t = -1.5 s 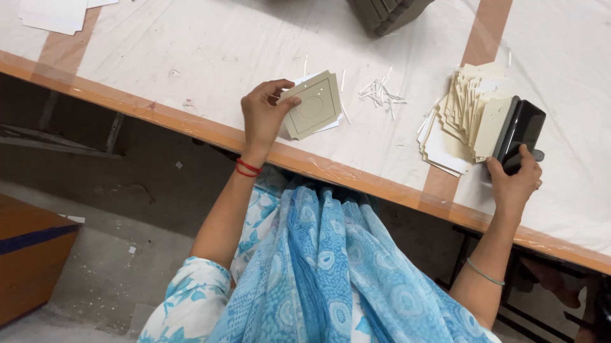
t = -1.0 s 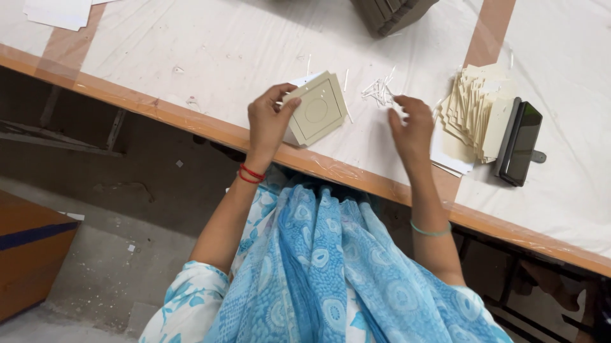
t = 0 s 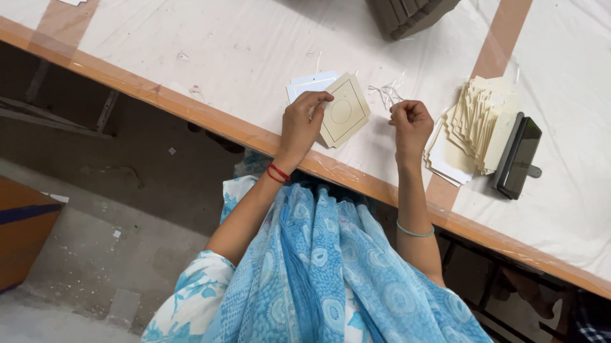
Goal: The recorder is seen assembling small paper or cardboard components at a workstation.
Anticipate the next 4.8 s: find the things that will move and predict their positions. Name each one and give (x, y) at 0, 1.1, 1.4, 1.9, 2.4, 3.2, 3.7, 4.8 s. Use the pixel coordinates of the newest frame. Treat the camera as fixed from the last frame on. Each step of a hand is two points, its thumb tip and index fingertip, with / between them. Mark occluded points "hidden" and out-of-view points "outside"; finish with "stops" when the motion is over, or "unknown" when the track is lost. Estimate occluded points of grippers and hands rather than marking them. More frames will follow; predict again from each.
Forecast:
short white string piece: (393, 118) (354, 124) (354, 127) (354, 128) (353, 127) (357, 133) (359, 146) (356, 143)
left hand: (323, 104)/(329, 98) (350, 121)/(350, 123) (351, 123)/(348, 121) (355, 130)/(350, 132) (348, 121)/(349, 121) (351, 131)/(353, 130) (358, 148)/(356, 146) (355, 145)/(354, 142)
right hand: (398, 105)/(396, 106) (355, 135)/(354, 127) (354, 137)/(355, 129) (354, 131)/(355, 127) (355, 130)/(368, 124) (362, 135)/(374, 127) (360, 148)/(365, 144) (357, 146)/(358, 144)

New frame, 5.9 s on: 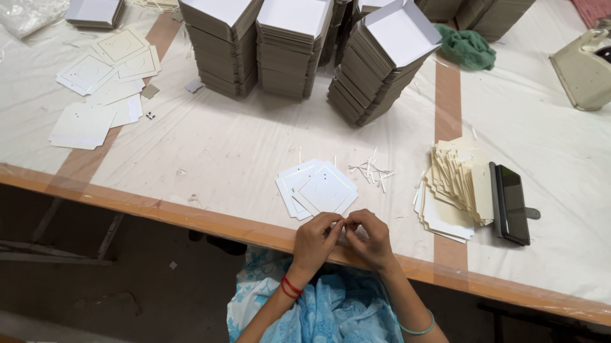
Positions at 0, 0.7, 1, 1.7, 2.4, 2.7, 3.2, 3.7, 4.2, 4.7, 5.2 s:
right hand: (347, 227)/(348, 220) (348, 223)/(354, 213) (349, 223)/(353, 214) (348, 221)/(357, 211) (350, 222)/(359, 212) (351, 224)/(359, 210) (350, 224)/(359, 209) (351, 227)/(359, 210) (352, 225)/(361, 213) (345, 230)/(347, 225) (345, 229)/(347, 226)

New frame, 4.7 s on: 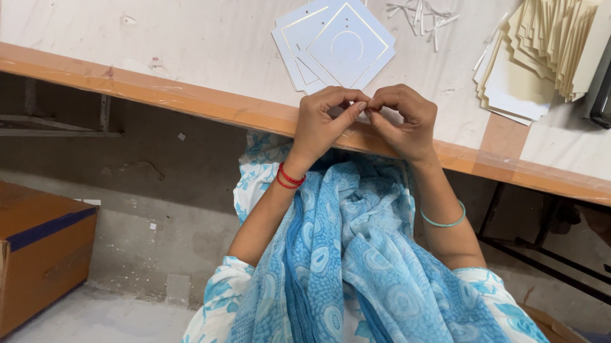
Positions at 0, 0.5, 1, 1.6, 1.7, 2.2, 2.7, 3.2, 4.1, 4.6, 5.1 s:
cream card with gold square and circle: (347, 47) (347, 47) (347, 47) (356, 63) (358, 63) (358, 67) (360, 69) (362, 71) (364, 69) (348, 54) (334, 55)
short white string piece: (368, 105) (367, 106) (371, 102) (375, 46) (371, 48) (370, 54) (375, 54) (374, 56) (378, 57) (375, 58) (356, 67)
left hand: (361, 105)/(365, 97) (363, 107)/(365, 100) (364, 104)/(364, 98) (358, 87)/(321, 22) (351, 81)/(322, 20) (351, 85)/(358, 47) (357, 84)/(369, 55) (355, 85)/(368, 56) (356, 88)/(373, 58) (343, 72)/(328, 22) (353, 72)/(349, 69)
right hand: (370, 111)/(374, 104) (370, 110)/(374, 106) (373, 102)/(392, 93) (380, 44)/(390, 33) (376, 49)/(388, 38) (373, 56)/(393, 48) (376, 56)/(398, 49) (376, 56)/(397, 49) (382, 57)/(402, 48) (382, 59)/(401, 47) (363, 66)/(375, 57)

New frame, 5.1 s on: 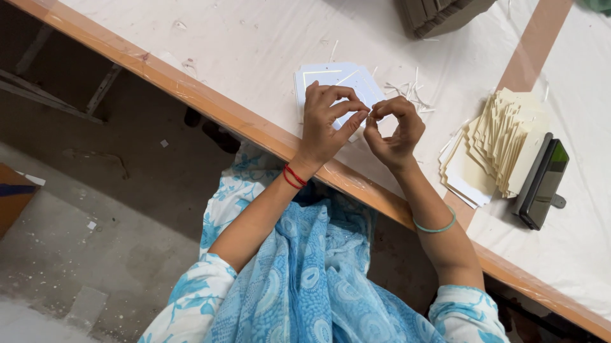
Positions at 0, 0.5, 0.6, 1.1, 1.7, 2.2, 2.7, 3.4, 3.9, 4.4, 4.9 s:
cream card with gold square and circle: (355, 97) (355, 97) (355, 97) (355, 97) (355, 97) (355, 97) (355, 97) (355, 97) (353, 97) (372, 97) (382, 101)
short white string piece: (369, 113) (368, 112) (369, 111) (371, 110) (371, 110) (370, 110) (367, 106) (366, 105) (364, 100) (375, 101) (380, 104)
left hand: (367, 115)/(364, 112) (365, 115)/(364, 112) (365, 112)/(367, 106) (367, 116)/(371, 108) (365, 115)/(368, 110) (366, 114)/(365, 113) (365, 109)/(364, 108) (364, 106)/(364, 106) (349, 110)/(325, 57) (365, 119)/(368, 85) (369, 121)/(380, 92)
right hand: (373, 116)/(386, 110) (370, 113)/(382, 109) (371, 113)/(383, 109) (373, 113)/(389, 105) (375, 114)/(386, 109) (373, 113)/(385, 109) (369, 109)/(374, 104) (366, 109)/(376, 112) (369, 100)/(378, 94) (377, 103)/(391, 102) (380, 107)/(395, 107)

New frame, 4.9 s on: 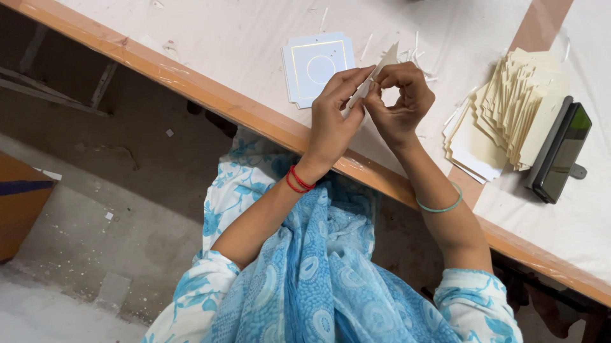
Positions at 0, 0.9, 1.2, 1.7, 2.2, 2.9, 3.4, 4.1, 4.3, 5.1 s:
cream card with gold square and circle: (372, 78) (371, 88) (367, 93) (361, 106) (358, 115) (380, 114) (427, 127) (504, 147) (559, 130) (544, 128)
black phone in gray flip case: (562, 152) (562, 152) (562, 152) (562, 152) (562, 152) (562, 152) (562, 152) (562, 152) (563, 154) (549, 150)
short white string piece: (372, 81) (374, 79) (369, 93) (369, 101) (371, 106) hidden hidden hidden hidden hidden
left hand: (361, 101)/(371, 67) (352, 81)/(371, 69) (361, 92)/(364, 86) (364, 104)/(362, 95) (360, 112)/(364, 97) (360, 122)/(390, 105) (415, 139)/(424, 118) (517, 125)/(494, 120) (588, 101)/(556, 95) (557, 109)/(548, 92)
right hand: (374, 84)/(389, 83) (375, 82)/(393, 78) (371, 94)/(398, 85) (371, 106)/(404, 97) (374, 110)/(410, 106) (397, 112)/(432, 114) (420, 153)/(460, 142) (556, 172)/(581, 165) (537, 179)/(595, 178) (523, 178)/(563, 174)

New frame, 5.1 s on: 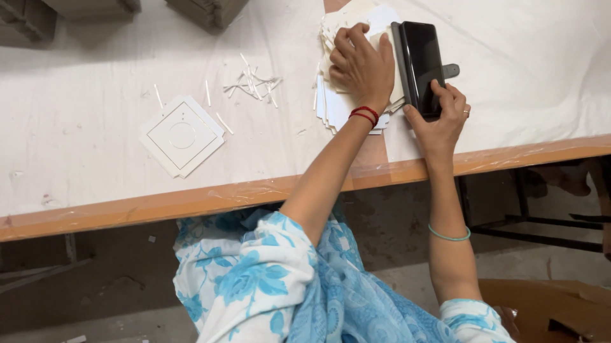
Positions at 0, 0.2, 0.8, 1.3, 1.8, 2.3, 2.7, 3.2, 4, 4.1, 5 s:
black phone in gray flip case: (421, 69) (424, 66) (437, 59) (436, 57) (439, 53) (440, 54) (442, 54) (445, 54) stops
left hand: (385, 43)/(367, 35) (359, 36)/(337, 19) (205, 179)/(144, 133) (202, 181)/(139, 137) (201, 180)/(135, 137) (203, 179)/(136, 137) (200, 181)/(134, 140) (202, 179)/(135, 139) (205, 176)/(139, 136) stops
right hand: (405, 112)/(432, 86) (405, 110)/(433, 84) (416, 112)/(440, 93) (417, 111)/(437, 90) (417, 107)/(439, 86) (418, 107)/(441, 87) (420, 107)/(443, 87) (426, 105)/(446, 88) stops

